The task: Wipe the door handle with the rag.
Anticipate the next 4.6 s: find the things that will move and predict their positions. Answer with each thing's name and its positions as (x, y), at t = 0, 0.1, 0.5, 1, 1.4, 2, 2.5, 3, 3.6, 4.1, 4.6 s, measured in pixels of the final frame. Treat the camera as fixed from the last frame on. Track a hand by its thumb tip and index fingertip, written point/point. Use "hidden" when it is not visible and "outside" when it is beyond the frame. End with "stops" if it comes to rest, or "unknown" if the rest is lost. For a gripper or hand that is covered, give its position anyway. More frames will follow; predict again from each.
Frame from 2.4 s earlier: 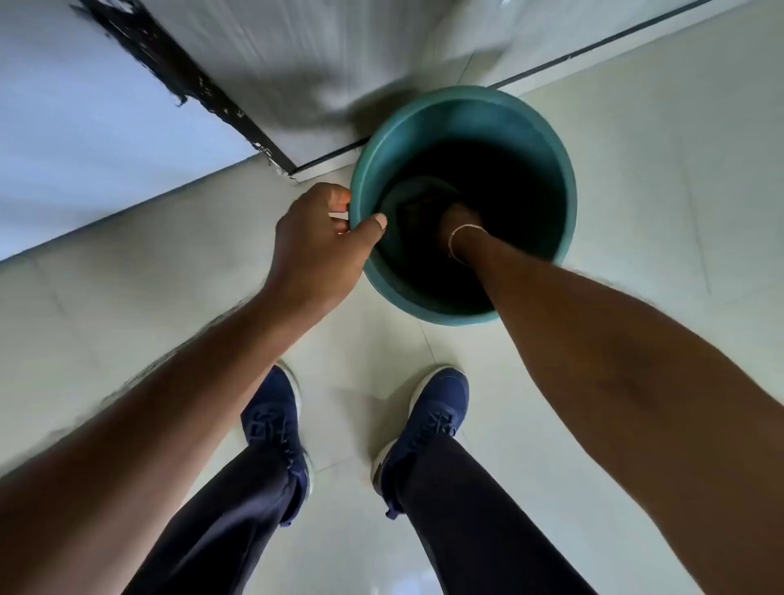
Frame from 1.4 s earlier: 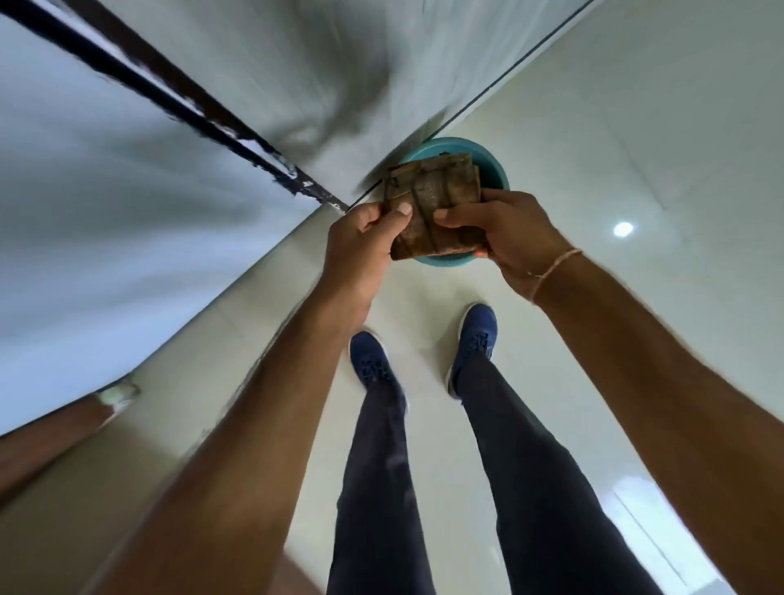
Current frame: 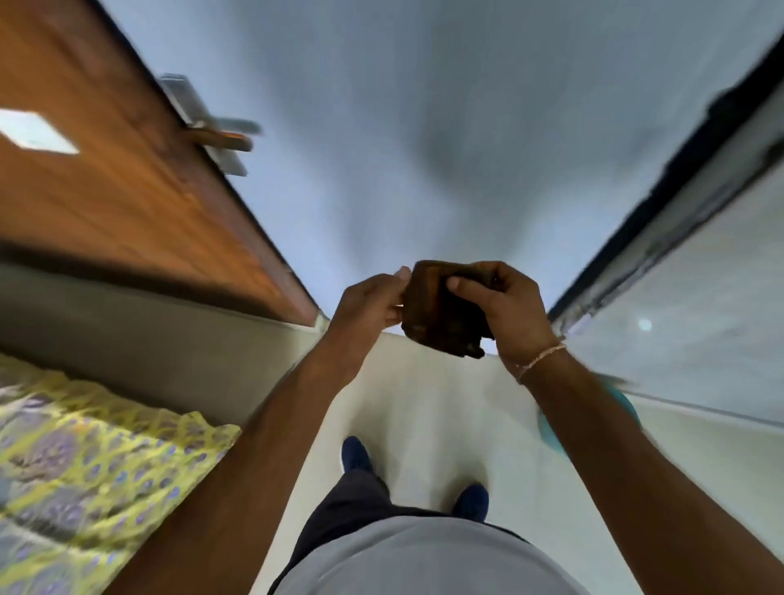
brown checked rag: (446, 308) (402, 295) (214, 243) (177, 167) (170, 151) (163, 107) (193, 130) (214, 137) (229, 133) (178, 130) (189, 131)
left hand: (403, 277)/(416, 294) (369, 281)/(371, 284) (178, 235)/(183, 237) (130, 167)/(129, 164) (125, 141)/(129, 132) (136, 137)/(112, 97) (158, 159)/(104, 90) (161, 160)/(106, 92) (158, 150)/(114, 95) (138, 146)/(101, 91) (144, 150)/(113, 95)
right hand: (451, 284)/(459, 278) (406, 266)/(407, 268) (230, 250)/(222, 243) (181, 162)/(173, 150) (160, 139)/(180, 137) (164, 118)/(169, 91) (204, 145)/(197, 115) (222, 150)/(217, 114) (237, 141)/(238, 114) (175, 139)/(182, 131) (193, 134)/(194, 135)

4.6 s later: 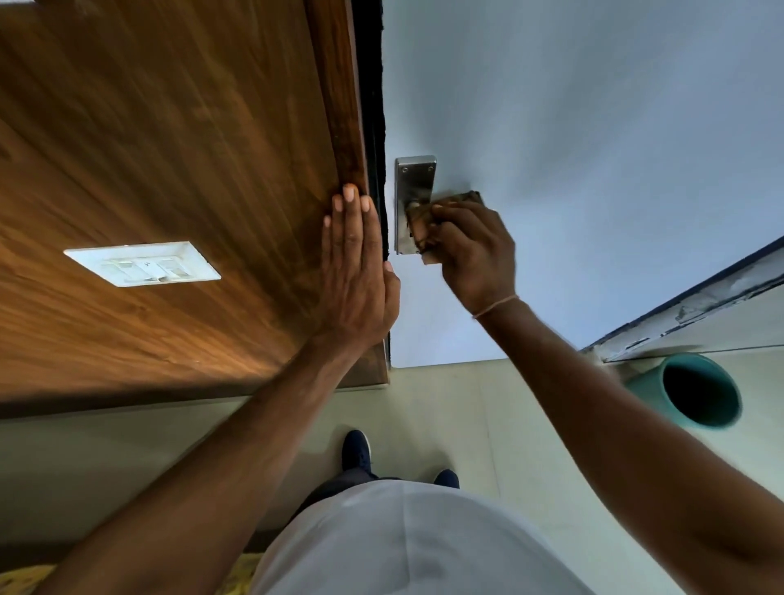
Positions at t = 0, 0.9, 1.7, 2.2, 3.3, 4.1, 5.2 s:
brown checked rag: (431, 223) (452, 223) (444, 227) (459, 228) (465, 256) (461, 247) (489, 227)
left hand: (380, 260)/(356, 201) (380, 259)/(354, 199) (378, 258)/(353, 200) (379, 257)/(352, 201) (380, 262)/(354, 203) (390, 259)/(357, 203) (397, 257)/(356, 205)
right hand: (442, 226)/(440, 228) (459, 223)/(456, 203) (450, 224)/(448, 202) (473, 226)/(471, 203) (479, 253)/(476, 237) (468, 244)/(463, 218) (496, 233)/(492, 208)

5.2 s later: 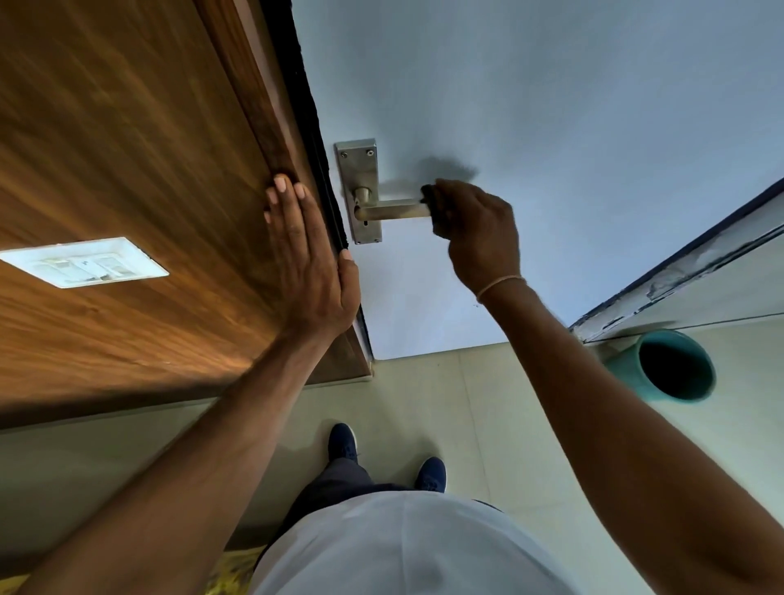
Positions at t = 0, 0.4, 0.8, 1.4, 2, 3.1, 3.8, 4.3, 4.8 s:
brown checked rag: (436, 209) (370, 206) (357, 211) (366, 211) (398, 212) (421, 227) (427, 201) (416, 203) (439, 199)
right hand: (444, 214)/(437, 189) (376, 212)/(361, 190) (362, 215)/(337, 204) (371, 210)/(365, 179) (400, 211)/(401, 185) (436, 200)/(435, 200) (415, 238)/(422, 197) (403, 232)/(403, 183) (439, 209)/(426, 189)

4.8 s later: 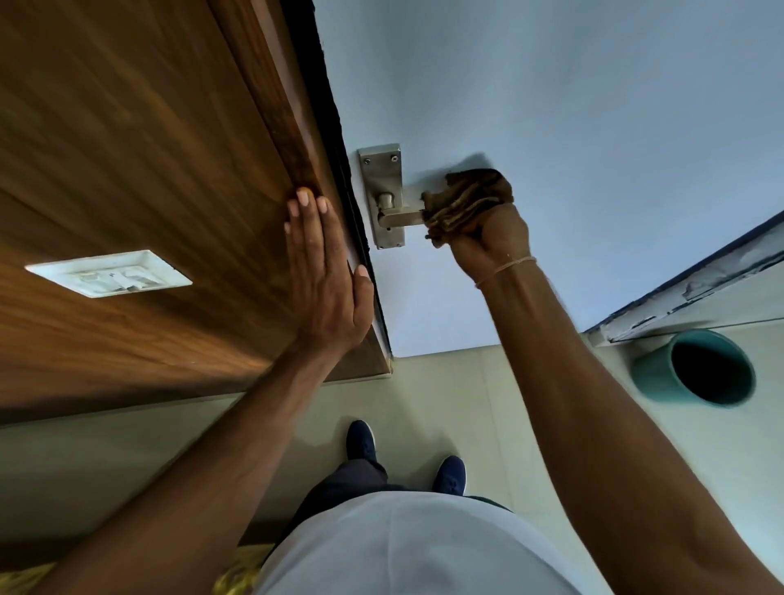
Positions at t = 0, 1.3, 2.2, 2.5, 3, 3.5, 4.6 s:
brown checked rag: (466, 204) (380, 221) (380, 223) (442, 216) (386, 228) (400, 223) (368, 232)
right hand: (465, 213)/(451, 193) (415, 226)/(390, 194) (399, 216)/(380, 196) (465, 225)/(450, 203) (382, 257)/(370, 234) (394, 246)/(394, 226) (376, 240)/(380, 223)

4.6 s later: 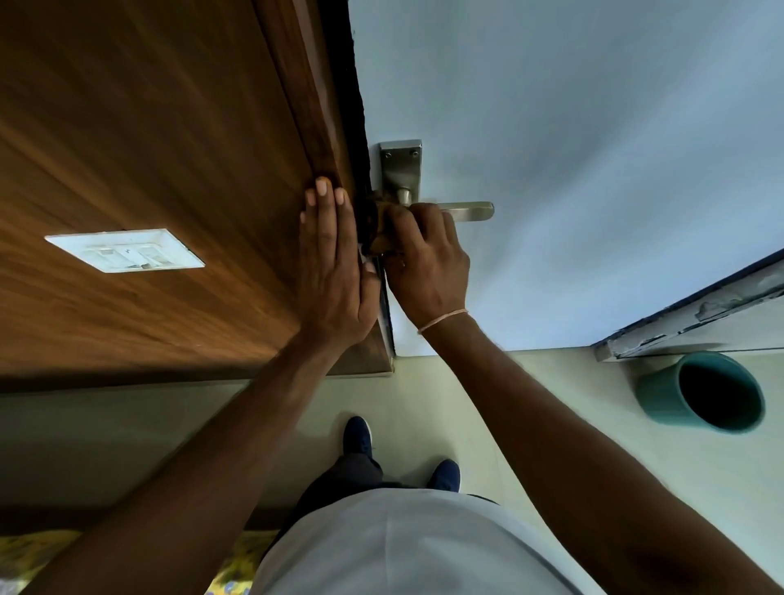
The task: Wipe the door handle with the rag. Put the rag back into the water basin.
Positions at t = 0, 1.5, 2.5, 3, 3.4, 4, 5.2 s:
brown checked rag: (383, 227) (522, 264) (770, 455) outside outside outside hidden
left hand: (362, 252)/(329, 194) (445, 276)/(449, 246) outside outside outside outside (697, 400)/(685, 382)
right hand: (391, 235)/(396, 219) (522, 297)/(532, 263) outside outside outside outside (705, 385)/(697, 381)

